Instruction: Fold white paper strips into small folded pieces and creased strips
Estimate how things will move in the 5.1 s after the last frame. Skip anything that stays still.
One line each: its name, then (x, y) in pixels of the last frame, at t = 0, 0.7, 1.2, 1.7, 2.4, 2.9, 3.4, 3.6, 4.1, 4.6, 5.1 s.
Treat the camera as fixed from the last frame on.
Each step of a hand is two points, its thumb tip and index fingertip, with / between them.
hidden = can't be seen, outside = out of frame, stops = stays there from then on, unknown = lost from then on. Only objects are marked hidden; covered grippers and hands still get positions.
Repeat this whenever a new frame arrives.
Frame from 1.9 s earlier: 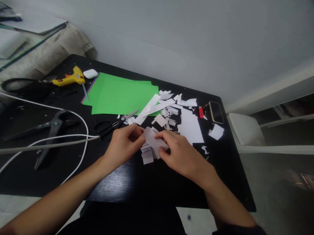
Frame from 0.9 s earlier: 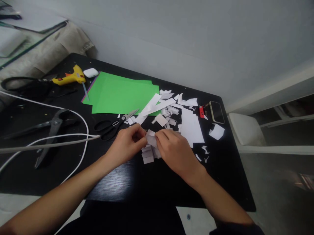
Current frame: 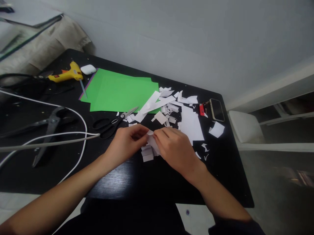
creased white paper strip: (153, 141) (154, 144) (158, 153) (154, 156) (155, 157) (159, 160) (158, 158) (155, 158) (148, 159) (160, 165) (163, 163)
left hand: (149, 137)/(151, 135) (150, 138)/(153, 137) (151, 140)/(154, 140) (153, 139)/(154, 139) (154, 142)/(154, 139) (152, 143)/(154, 143) (152, 141)/(153, 140) (152, 140)/(153, 139) (151, 142)/(153, 140) (153, 148)/(154, 143) (151, 148)/(155, 147)
right hand: (159, 135)/(156, 139) (156, 136)/(155, 139) (157, 140)/(157, 143) (159, 142)/(152, 137) (161, 145)/(156, 140) (159, 143)/(156, 141) (159, 142)/(156, 137) (158, 144)/(156, 137) (156, 146)/(157, 141) (155, 154)/(154, 142) (158, 146)/(155, 144)

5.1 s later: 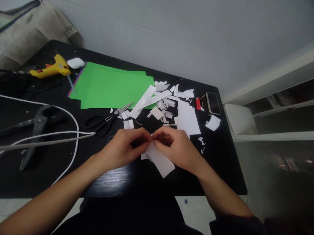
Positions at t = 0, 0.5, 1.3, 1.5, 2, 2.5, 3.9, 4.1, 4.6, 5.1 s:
creased white paper strip: (159, 159) (159, 156) (159, 157) (159, 157) (156, 164) (156, 173) (155, 173) (157, 169) (156, 154) (150, 142)
left hand: (148, 144)/(152, 144) (153, 139)/(150, 142) (150, 140)/(149, 141) (149, 140)/(150, 142) (152, 152)/(151, 153) (151, 160)/(152, 160) (152, 159)/(152, 160) (153, 153)/(153, 157) (146, 156)/(154, 153) (148, 145)/(147, 144)
right hand: (154, 142)/(151, 140) (154, 139)/(152, 139) (153, 138)/(151, 137) (153, 139)/(151, 139) (152, 149)/(151, 145) (156, 162)/(151, 149) (156, 158)/(151, 148) (157, 155)/(153, 147) (161, 148)/(155, 150) (155, 153)/(156, 145)

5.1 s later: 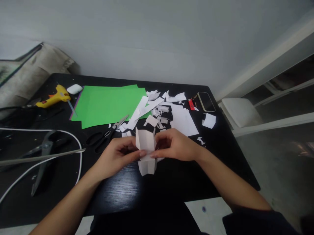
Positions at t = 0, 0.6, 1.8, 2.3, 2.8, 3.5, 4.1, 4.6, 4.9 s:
creased white paper strip: (146, 150) (145, 140) (146, 136) (144, 133) (147, 153) (148, 138) (147, 139) stops
left hand: (145, 153)/(145, 152) (146, 145)/(141, 142) (145, 144)/(141, 136) (143, 142)/(138, 134) (142, 145)/(143, 143) (136, 139)/(137, 135) (145, 141)/(143, 143) stops
right hand: (151, 161)/(152, 152) (146, 151)/(151, 138) (148, 146)/(153, 138) (151, 139)/(153, 134) (151, 144)/(151, 142) (149, 142)/(150, 141) (147, 143)/(150, 141) (148, 140)/(148, 141) (148, 141)/(147, 143)

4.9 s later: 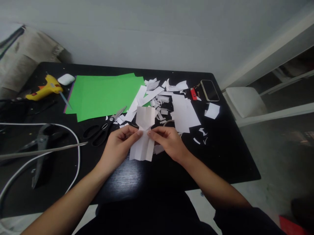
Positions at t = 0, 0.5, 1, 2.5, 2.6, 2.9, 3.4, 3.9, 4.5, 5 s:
creased white paper strip: (144, 133) (145, 133) (145, 133) (145, 134) (145, 134) (146, 134) (147, 141) (145, 144) stops
left hand: (143, 131)/(140, 137) (144, 131)/(142, 136) (143, 131)/(142, 136) (145, 133)/(144, 136) (145, 133)/(144, 136) (146, 133)/(143, 134) (146, 136)/(145, 132) (143, 132)/(142, 128) (141, 129)/(144, 129) (141, 131)/(143, 131)
right hand: (147, 133)/(146, 135) (147, 134)/(148, 134) (147, 135)/(147, 135) (146, 135)/(147, 134) (146, 134)/(147, 134) (146, 134)/(147, 134) (145, 133)/(147, 132) (147, 134)/(146, 124) (148, 133)/(147, 129) (148, 131)/(149, 130)

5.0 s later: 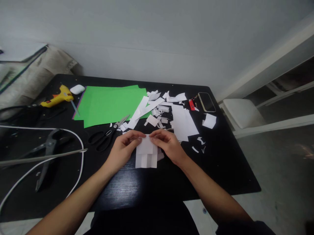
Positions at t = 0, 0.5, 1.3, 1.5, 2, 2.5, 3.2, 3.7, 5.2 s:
creased white paper strip: (147, 151) (148, 149) (137, 158) (137, 155) (144, 129) (143, 130) (141, 131) (140, 133) (141, 136)
left hand: (143, 138)/(145, 138) (140, 147)/(145, 137) (143, 147)/(146, 140) (143, 141)/(143, 134) (135, 129)/(131, 119) (145, 144)/(143, 138) (143, 142)/(144, 140) (141, 139)/(136, 141) (142, 138)/(137, 141)
right hand: (150, 138)/(150, 137) (156, 140)/(148, 133) (151, 149)/(147, 146) (150, 156)/(146, 147) (153, 139)/(152, 133) (150, 145)/(152, 136) (151, 142)/(150, 140) (148, 142)/(158, 139) (149, 139)/(150, 133)

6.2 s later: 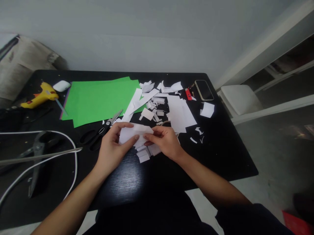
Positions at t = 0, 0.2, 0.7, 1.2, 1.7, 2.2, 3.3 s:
creased white paper strip: (136, 135) (135, 136) (135, 137) (134, 136) (134, 128) (136, 126) (142, 128)
left hand: (138, 135)/(132, 127) (138, 134)/(132, 127) (136, 134)/(133, 130) (129, 133)/(135, 133) (137, 135)/(133, 133) (136, 136)/(124, 123) (133, 137)/(140, 137)
right hand: (142, 136)/(145, 136) (142, 136)/(145, 137) (144, 135)/(146, 131) (146, 134)/(145, 134) (145, 134)/(151, 131) (143, 136)/(145, 128) (149, 133)/(146, 134)

